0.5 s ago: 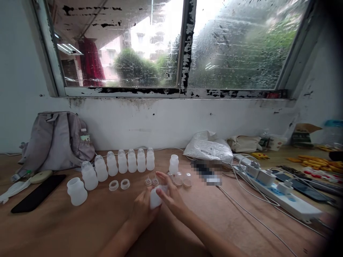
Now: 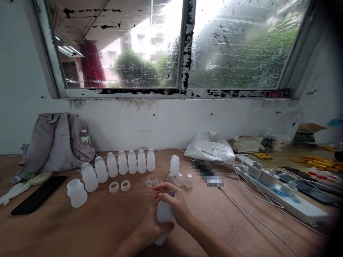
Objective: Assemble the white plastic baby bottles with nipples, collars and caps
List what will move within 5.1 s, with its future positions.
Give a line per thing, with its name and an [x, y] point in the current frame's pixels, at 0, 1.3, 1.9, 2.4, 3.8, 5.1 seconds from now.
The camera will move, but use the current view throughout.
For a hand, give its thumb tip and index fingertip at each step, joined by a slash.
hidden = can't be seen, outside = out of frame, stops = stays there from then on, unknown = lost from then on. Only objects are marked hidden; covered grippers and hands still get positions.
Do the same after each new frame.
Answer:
white baby bottle: [163, 216] [153, 217] [153, 217] [149, 197] [164, 164] [165, 164]
left hand: [171, 225]/[171, 217] [159, 200]/[165, 204] [159, 199]/[164, 203] [151, 195]/[152, 186] [147, 194]/[148, 185] [156, 212]/[160, 197]
right hand: [158, 193]/[156, 189] [165, 181]/[167, 188] [166, 181]/[167, 186] [163, 186]/[165, 189] [166, 158]/[167, 158] [157, 198]/[162, 200]

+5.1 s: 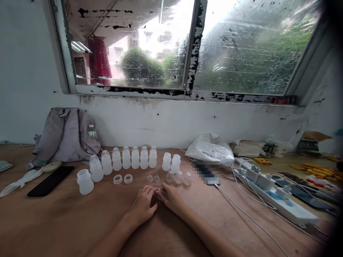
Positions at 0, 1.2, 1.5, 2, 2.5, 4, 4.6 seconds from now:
left hand: [157, 204]/[160, 191] [139, 181]/[139, 173] [138, 181]/[135, 173] [138, 181]/[137, 172] [143, 185]/[140, 174] [150, 188]/[150, 180] [148, 188]/[145, 178]
right hand: [158, 192]/[162, 194] [163, 180]/[159, 175] [165, 178]/[160, 174] [168, 182]/[162, 178] [166, 181]/[160, 174] [165, 182]/[161, 181] [164, 181]/[160, 180]

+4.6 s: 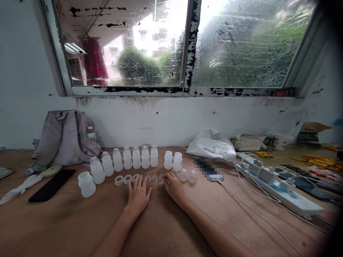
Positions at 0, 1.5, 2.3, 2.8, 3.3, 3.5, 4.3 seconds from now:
white baby bottle: [154, 158] [157, 185] [156, 200] [156, 185] [142, 176] [144, 176] [144, 178]
white collar ring: [154, 151] [166, 179] [169, 189] [166, 186] [151, 171] [152, 171] [153, 173]
clear silicone nipple: hidden hidden hidden [170, 184] [155, 168] [156, 169] [157, 171]
clear bottle cap: [154, 147] [170, 177] [173, 186] [174, 177] [167, 173] [168, 174] [171, 175]
left hand: [151, 188]/[147, 178] [156, 191]/[154, 178] [154, 196]/[158, 211] [151, 189]/[151, 178] [143, 181]/[139, 172] [144, 181]/[140, 172] [146, 183]/[141, 173]
right hand: [166, 180]/[162, 179] [169, 172]/[169, 176] [177, 175]/[176, 186] [179, 168]/[178, 179] [169, 172]/[167, 169] [170, 173]/[165, 168] [177, 170]/[176, 166]

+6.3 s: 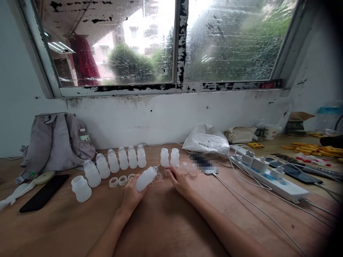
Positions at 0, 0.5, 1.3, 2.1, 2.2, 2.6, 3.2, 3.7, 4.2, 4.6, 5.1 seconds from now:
white baby bottle: [145, 179] [156, 190] [149, 189] [152, 184] [152, 184] [151, 183] [147, 176] [150, 177] [153, 153] [156, 157] [156, 157]
white collar ring: [153, 171] [165, 181] [160, 176] [161, 173] [161, 173] [161, 173] [163, 178] [156, 190] stops
clear silicone nipple: [156, 168] [159, 169] [164, 172] [165, 170] [165, 170] [165, 169] [165, 174] [157, 187] stops
left hand: [147, 185]/[142, 176] [159, 199]/[156, 197] [145, 180]/[153, 197] [148, 182]/[153, 187] [149, 182]/[152, 185] [146, 179]/[152, 185] [144, 177]/[147, 179] [149, 183]/[147, 175] [141, 176]/[137, 170] [156, 196]/[155, 186] [154, 195]/[153, 185]
right hand: [167, 172]/[164, 169] [160, 173]/[167, 181] [167, 167]/[167, 173] [168, 166]/[166, 168] [168, 165]/[166, 167] [168, 165]/[166, 166] [166, 169]/[166, 172] [159, 168]/[158, 166] [154, 148]/[154, 149] [155, 152]/[155, 152] [151, 173]/[157, 176]

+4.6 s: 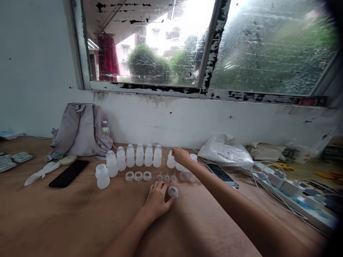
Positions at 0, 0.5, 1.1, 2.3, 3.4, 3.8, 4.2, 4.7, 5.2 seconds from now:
white baby bottle: [157, 158] [157, 158] [157, 158] [157, 158] [157, 158] [158, 159] [169, 186] [170, 191] [169, 195]
white collar ring: [173, 192] [172, 192] [167, 195] [127, 185] [131, 185] stops
clear silicone nipple: [174, 190] [172, 189] hidden [164, 188] [164, 184] stops
white collar with nipple: [158, 149] [158, 149] [158, 149] [158, 149] [158, 149] [157, 151] [169, 174] [174, 177] [176, 178]
clear bottle cap: [158, 146] [158, 146] [158, 146] [158, 146] [159, 146] [157, 148] [170, 171] [178, 173] [179, 173]
left hand: [173, 198]/[173, 188] [171, 197]/[170, 187] [173, 202]/[170, 189] [129, 187]/[124, 182] [161, 159]/[160, 148] [164, 154]/[161, 147] [178, 180]/[174, 168] [183, 197]/[178, 184] [179, 192]/[183, 191]
right hand: [173, 154]/[172, 154] [168, 174]/[173, 178] [168, 185]/[169, 192] [168, 194]/[166, 193] [172, 188]/[169, 186] [177, 184]/[174, 176] [186, 176]/[184, 170] [184, 176]/[180, 173] [185, 172]/[178, 173]

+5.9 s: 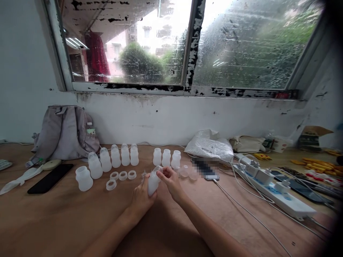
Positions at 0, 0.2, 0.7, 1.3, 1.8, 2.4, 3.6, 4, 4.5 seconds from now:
white baby bottle: [153, 184] [153, 185] [151, 195] [150, 196] [147, 194] [150, 192] [150, 201] [151, 199] [145, 157]
white collar with nipple: [156, 174] [156, 175] [157, 176] [156, 178] [152, 175] [153, 176] [158, 184] [160, 179] [163, 179]
clear bottle cap: [158, 170] [159, 171] [159, 172] [159, 171] [168, 170] [170, 180] hidden hidden hidden
left hand: [154, 191]/[152, 175] [157, 189]/[153, 175] [157, 182]/[157, 184] [152, 175]/[162, 183] [147, 176]/[158, 182] [160, 191]/[157, 185] [155, 186]/[159, 193] [158, 186]/[159, 191] [150, 161]/[145, 152]
right hand: [158, 172]/[159, 173] [157, 172]/[160, 174] [158, 172]/[160, 175] [162, 169]/[161, 171] [172, 162]/[172, 163] [161, 171]/[164, 173] [161, 171]/[164, 178] [165, 169]/[163, 172] [164, 171]/[162, 173]

